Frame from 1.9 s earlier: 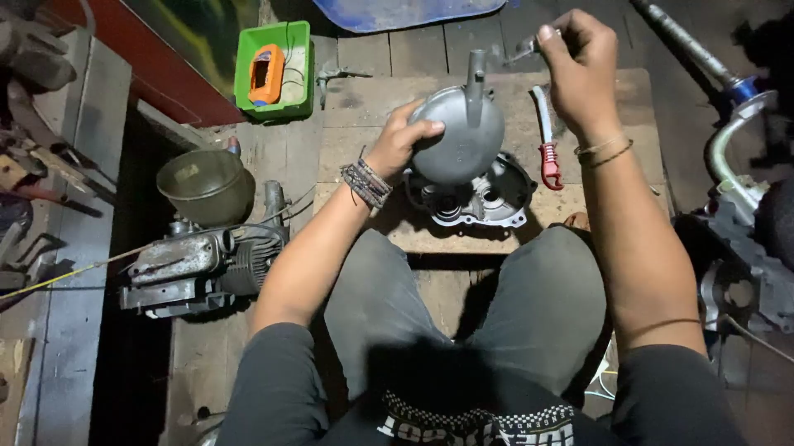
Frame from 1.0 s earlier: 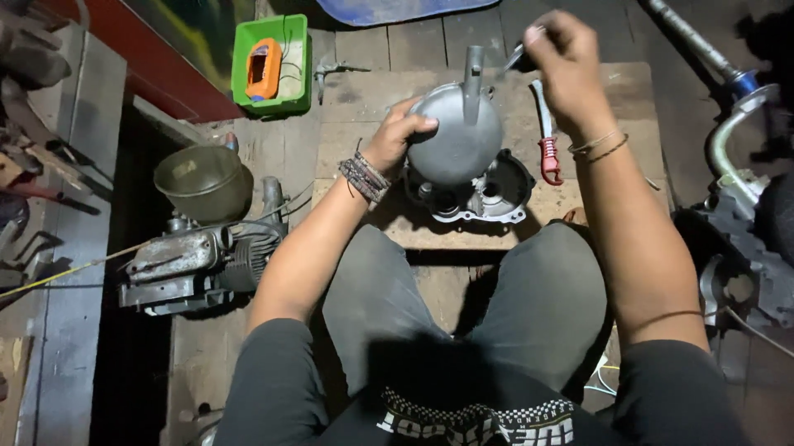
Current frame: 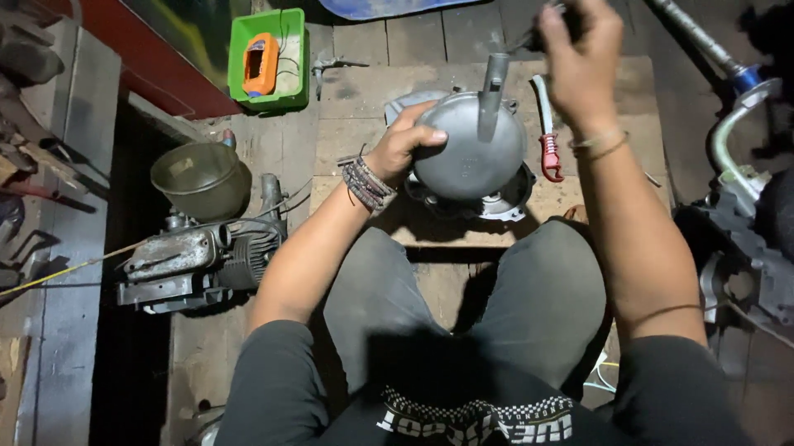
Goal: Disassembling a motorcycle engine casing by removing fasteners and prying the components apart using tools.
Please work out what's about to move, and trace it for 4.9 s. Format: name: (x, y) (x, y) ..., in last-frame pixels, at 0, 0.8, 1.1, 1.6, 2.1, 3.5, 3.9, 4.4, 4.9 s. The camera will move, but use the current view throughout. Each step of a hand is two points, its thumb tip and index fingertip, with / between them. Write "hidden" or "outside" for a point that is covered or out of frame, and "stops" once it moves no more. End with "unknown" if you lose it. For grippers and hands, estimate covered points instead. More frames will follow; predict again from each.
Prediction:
round grey metal engine cover: (469, 144) (465, 133) (460, 142) (455, 137) (451, 140) (449, 133) (446, 130) (452, 135) (452, 134)
small metal wrench: (531, 37) (549, 27) (490, 60) (494, 54) hidden hidden hidden hidden hidden
left hand: (440, 133)/(465, 108) (451, 119)/(460, 111) (460, 129)/(458, 132) (460, 128)/(453, 108) (455, 123)/(452, 121) (451, 121)/(450, 105) (451, 120)/(447, 105) (455, 125)/(454, 112) (444, 121)/(442, 122)
right hand: (544, 5)/(539, 18) outside/(568, 0) (482, 55)/(490, 61) (494, 45)/(503, 52) (467, 70)/(475, 64) (468, 67)/(471, 61) (459, 72)/(469, 65) (458, 73)/(463, 70) (458, 76)/(457, 71)

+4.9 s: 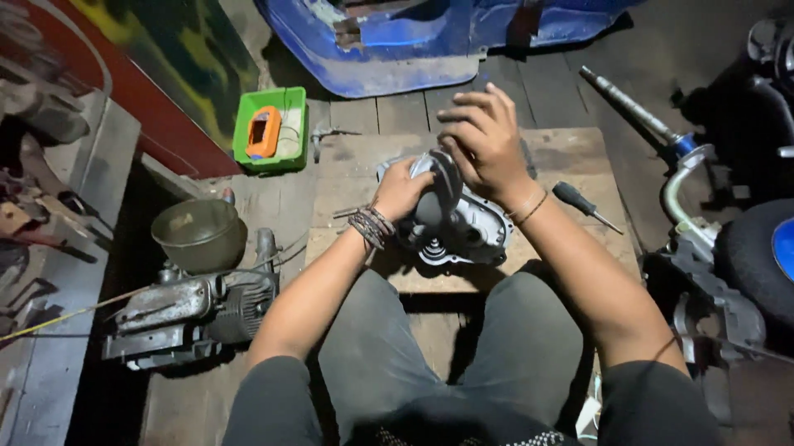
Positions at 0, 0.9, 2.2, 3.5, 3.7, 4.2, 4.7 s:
left hand: (431, 175)/(429, 176) (441, 177)/(439, 169) (442, 174)/(438, 163) stops

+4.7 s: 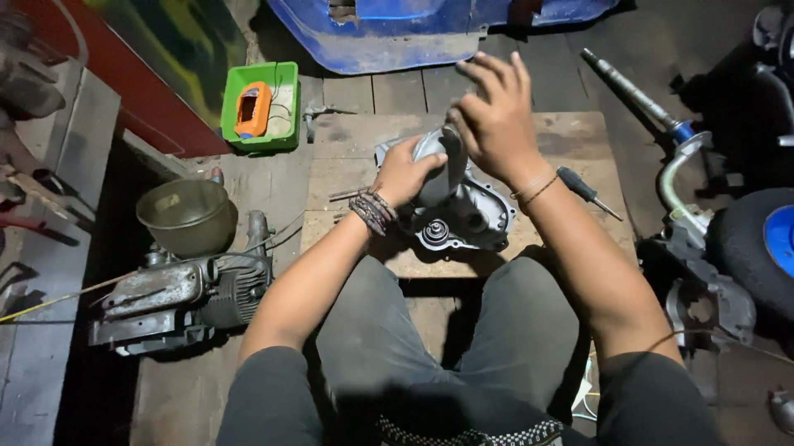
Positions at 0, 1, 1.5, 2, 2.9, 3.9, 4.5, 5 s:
right hand: (446, 110)/(458, 109) (456, 118)/(465, 116) (458, 109)/(460, 110) (447, 110)/(451, 110) (450, 115)/(466, 117) (472, 94)/(475, 94) (459, 117)/(467, 117) (450, 107)/(458, 101)

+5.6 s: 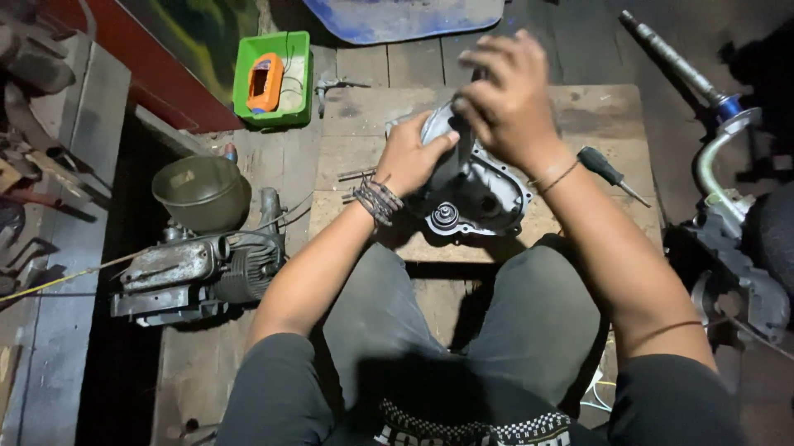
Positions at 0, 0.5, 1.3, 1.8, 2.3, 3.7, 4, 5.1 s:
round grey metal engine cover: (448, 145) (449, 148) (451, 148) (451, 148) (453, 138) (449, 69) (436, 79) (452, 94)
small metal wrench: hidden hidden hidden (477, 80) (495, 61) (524, 67) (536, 50) (459, 108)
left hand: (454, 135)/(451, 127) (454, 137)/(450, 123) (461, 134)/(446, 124) (457, 137)/(455, 122) (460, 143)/(456, 118) (440, 117)/(434, 87) (430, 114)/(429, 95) (448, 135)/(434, 100)
right hand: (452, 98)/(465, 95) (459, 81)/(476, 82) (452, 102)/(460, 104) (477, 66)/(484, 72) (512, 45)/(503, 51) (498, 67)/(498, 50) (528, 54)/(531, 33) (468, 123)/(458, 106)

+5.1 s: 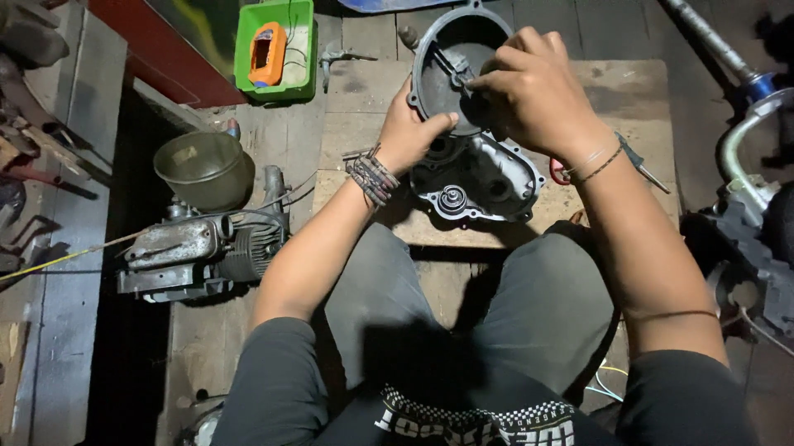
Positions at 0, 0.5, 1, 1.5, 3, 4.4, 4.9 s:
round grey metal engine cover: (462, 69) (472, 78) (458, 88) (463, 101) (451, 69) (462, 66) (461, 71)
small metal wrench: (469, 84) (485, 77) (463, 89) (469, 101) (465, 82) (468, 78) (457, 76)
left hand: (456, 114)/(442, 76) (465, 122)/(445, 84) (452, 120)/(449, 101) (465, 139)/(446, 103) (451, 111)/(432, 75) (457, 114)/(437, 48) (454, 116)/(451, 100)
right hand: (478, 101)/(468, 82) (493, 74)/(487, 67) (488, 94)/(468, 76) (475, 99)/(485, 98) (475, 82)/(474, 74) (468, 67)/(494, 96) (464, 76)/(472, 86)

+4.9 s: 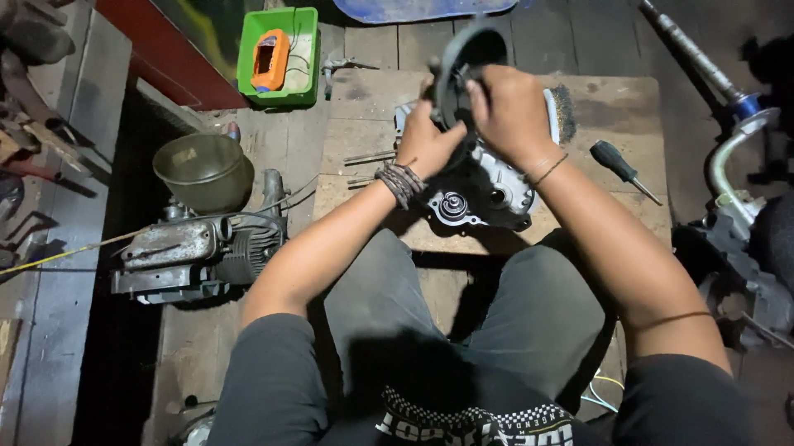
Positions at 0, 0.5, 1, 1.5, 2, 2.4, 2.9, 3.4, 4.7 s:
round grey metal engine cover: (470, 79) (461, 66) (464, 74) (470, 84) (466, 79) (465, 88) (471, 89) (461, 85) (473, 91)
small metal wrench: (466, 84) (473, 79) (468, 86) (476, 86) (474, 95) (477, 97) (474, 98) (470, 95) (477, 101)
left hand: (462, 122)/(459, 107) (459, 111)/(440, 88) (459, 113)/(439, 77) (469, 125)/(441, 75) (464, 122)/(446, 90) (460, 125)/(445, 91) (460, 131)/(447, 70) (456, 122)/(441, 87) (465, 128)/(452, 91)
right hand: (474, 84)/(481, 94) (492, 84)/(492, 83) (475, 84)/(475, 80) (481, 80)/(500, 104) (502, 95)/(499, 95) (478, 101)/(498, 100) (484, 94)/(478, 104) (467, 110)/(478, 92) (478, 95)/(498, 105)

